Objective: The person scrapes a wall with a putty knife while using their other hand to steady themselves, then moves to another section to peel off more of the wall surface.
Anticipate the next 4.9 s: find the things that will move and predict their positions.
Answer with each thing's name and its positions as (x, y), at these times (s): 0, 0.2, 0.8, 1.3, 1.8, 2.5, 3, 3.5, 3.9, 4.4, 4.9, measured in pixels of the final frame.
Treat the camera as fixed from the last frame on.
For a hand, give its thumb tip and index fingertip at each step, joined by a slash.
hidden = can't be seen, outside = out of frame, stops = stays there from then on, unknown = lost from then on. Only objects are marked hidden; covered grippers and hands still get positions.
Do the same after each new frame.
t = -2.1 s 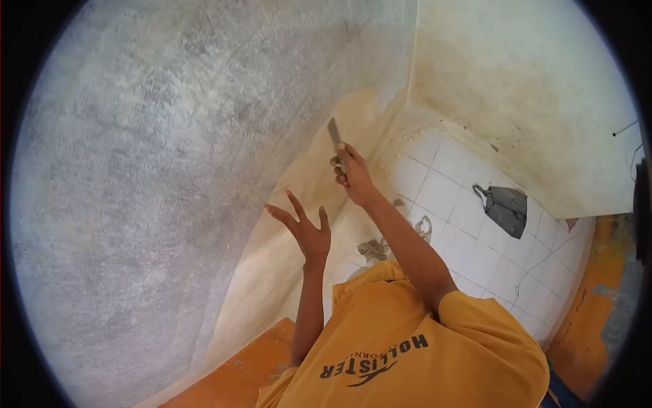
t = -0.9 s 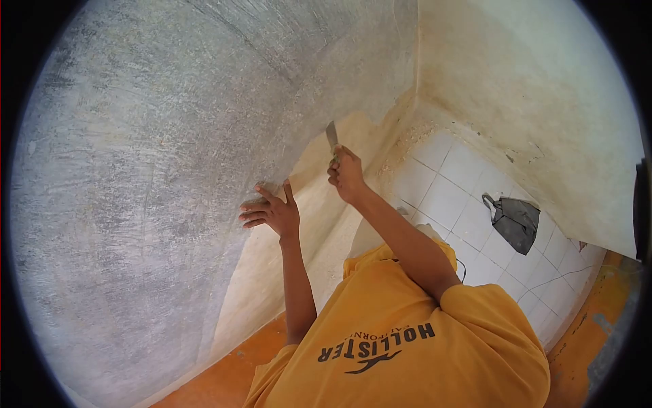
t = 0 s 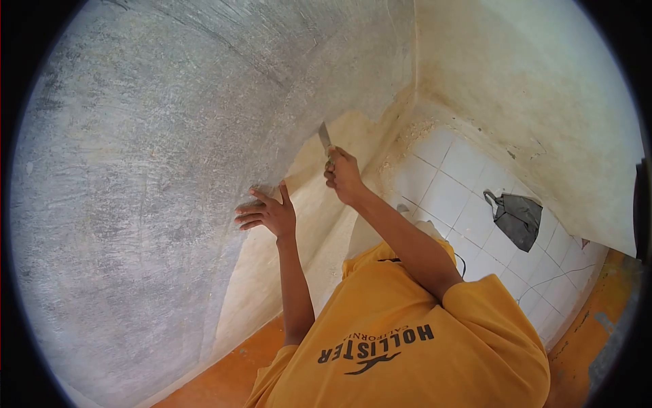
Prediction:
metal putty knife: (328, 146) (336, 140) (335, 139) (339, 135) (343, 133) (353, 126) (353, 124) (350, 126) (327, 144) (310, 159) (314, 157)
right hand: (329, 150)/(326, 155) (336, 141)/(333, 146) (336, 141)/(333, 146) (341, 138)/(337, 143) (345, 136)/(339, 139) (352, 128)/(347, 131) (356, 126)/(353, 130) (355, 125)/(352, 131) (327, 147)/(322, 150) (311, 163)/(309, 170) (313, 160)/(312, 167)

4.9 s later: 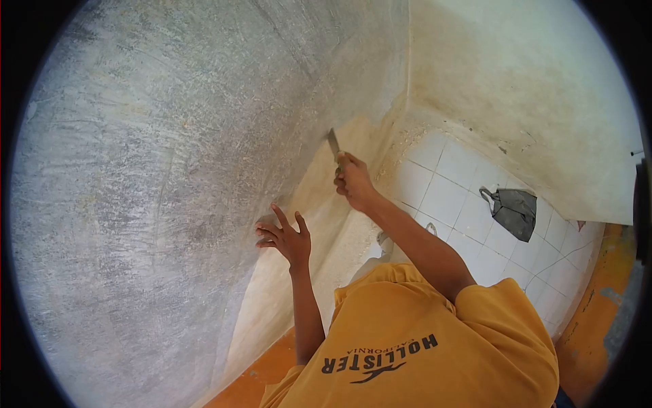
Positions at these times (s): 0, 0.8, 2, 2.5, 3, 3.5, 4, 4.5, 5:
metal putty knife: (337, 152) (349, 142) (356, 132) (323, 171) (322, 175) (329, 166) (333, 161) (324, 174) (321, 181)
left hand: (298, 213)/(271, 205) (299, 210)/(273, 201) (299, 208)/(274, 199) (303, 223)/(276, 212) (298, 224)/(270, 216) stops
right hand: (336, 155)/(336, 163) (349, 144)/(345, 150) (358, 132)/(353, 137) (323, 174)/(319, 175) (324, 178)/(321, 182) (331, 172)/(328, 177) (333, 163)/(329, 167) (324, 180)/(322, 180) (324, 182)/(322, 181)

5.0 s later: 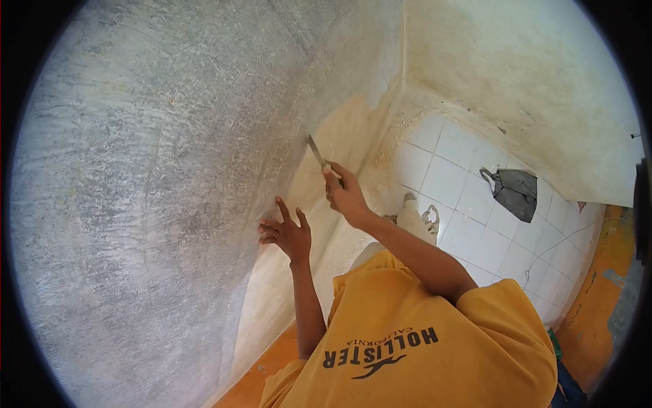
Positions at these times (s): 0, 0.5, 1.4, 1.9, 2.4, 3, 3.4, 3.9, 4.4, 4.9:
metal putty knife: (322, 162) (332, 148) (325, 162) (329, 146) (321, 169) (326, 160) (325, 164) (331, 145) (332, 141) (330, 150)
left hand: (297, 209)/(278, 197) (299, 210)/(277, 198) (299, 218)/(269, 212) stops
right hand: (326, 162)/(323, 163) (333, 154)/(327, 154) (324, 175)/(324, 166) (326, 160)/(329, 151) (324, 173)/(326, 164) (327, 171)/(325, 163) (323, 174)/(323, 161) (329, 156)/(328, 150) (333, 151)/(331, 144) (330, 158)/(329, 153)

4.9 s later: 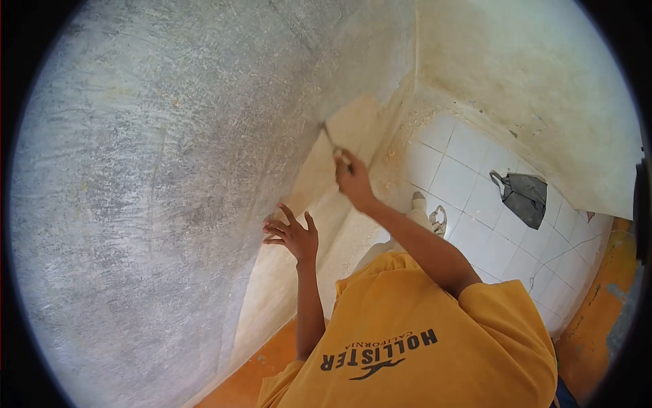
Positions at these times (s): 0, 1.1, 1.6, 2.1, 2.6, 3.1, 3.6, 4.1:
metal putty knife: (335, 148) (315, 184) (322, 171) (327, 159) (316, 186) (305, 208) (314, 181) (316, 180)
left hand: (306, 212)/(277, 203) (294, 226)/(266, 222) (297, 223)/(266, 222) (295, 222)/(265, 222) (295, 224)/(268, 220) stops
right hand: (334, 156)/(334, 151) (313, 195)/(313, 184) (320, 180)/(321, 171) (325, 172)/(326, 164) (314, 197)/(317, 184) (306, 217)/(307, 200) (310, 193)/(311, 181) (314, 188)/(312, 179)

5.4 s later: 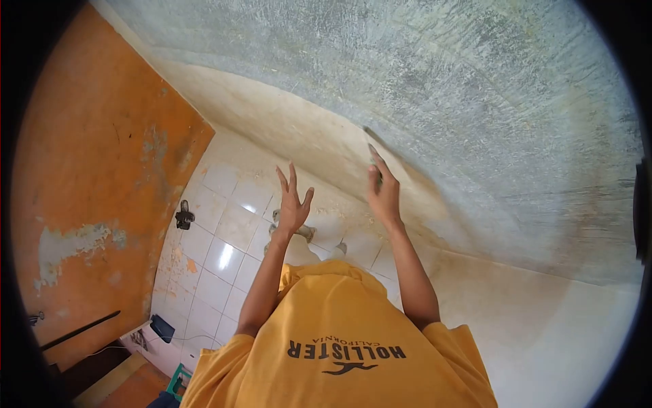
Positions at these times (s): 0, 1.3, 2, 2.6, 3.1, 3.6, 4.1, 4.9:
metal putty knife: (372, 155) (354, 141) (342, 136) (350, 141) (349, 139) (353, 139) (327, 127) (338, 132)
left hand: (312, 190)/(290, 161) (307, 160)/(296, 144) (296, 160)/(289, 149) (298, 158)/(291, 147) (300, 158)/(294, 148) (287, 156)/(281, 149) (291, 153)/(288, 146) (285, 158)/(284, 151)
right hand: (371, 165)/(371, 149) (352, 150)/(354, 134) (342, 147)/(342, 133) (349, 154)/(352, 139) (348, 152)/(350, 139) (349, 150)/(350, 139) (327, 138)/(328, 126) (335, 141)/(336, 127)

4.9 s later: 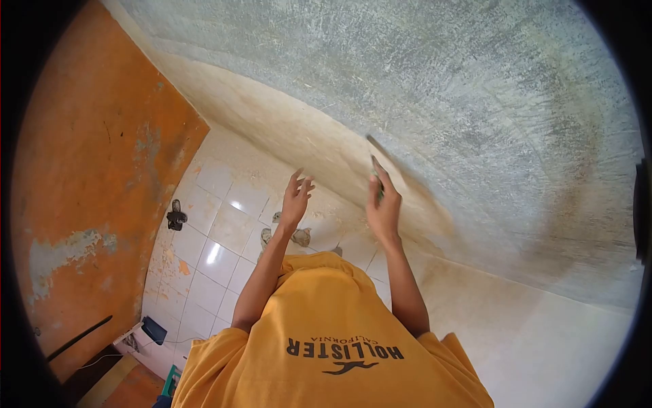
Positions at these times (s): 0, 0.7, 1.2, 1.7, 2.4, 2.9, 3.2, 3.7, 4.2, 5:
metal putty knife: (374, 163) (374, 163) (362, 155) (345, 148) (345, 147) (362, 156) (363, 159) (338, 140) (345, 147) (340, 145)
left hand: (307, 179)/(302, 169) (309, 179)/(306, 170) (306, 178)/(303, 169) (292, 167)/(290, 160) (289, 161)/(288, 153) (297, 169)/(295, 161) (299, 170)/(298, 163) (284, 164)/(284, 156) (286, 158)/(287, 150) (286, 165)/(287, 158)
right hand: (371, 174)/(371, 158) (373, 176)/(374, 161) (363, 167)/(362, 150) (345, 161)/(347, 146) (342, 162)/(345, 148) (360, 168)/(362, 154) (355, 167)/(358, 154) (340, 156)/(344, 141) (339, 161)/(344, 147) (338, 159)/(343, 146)

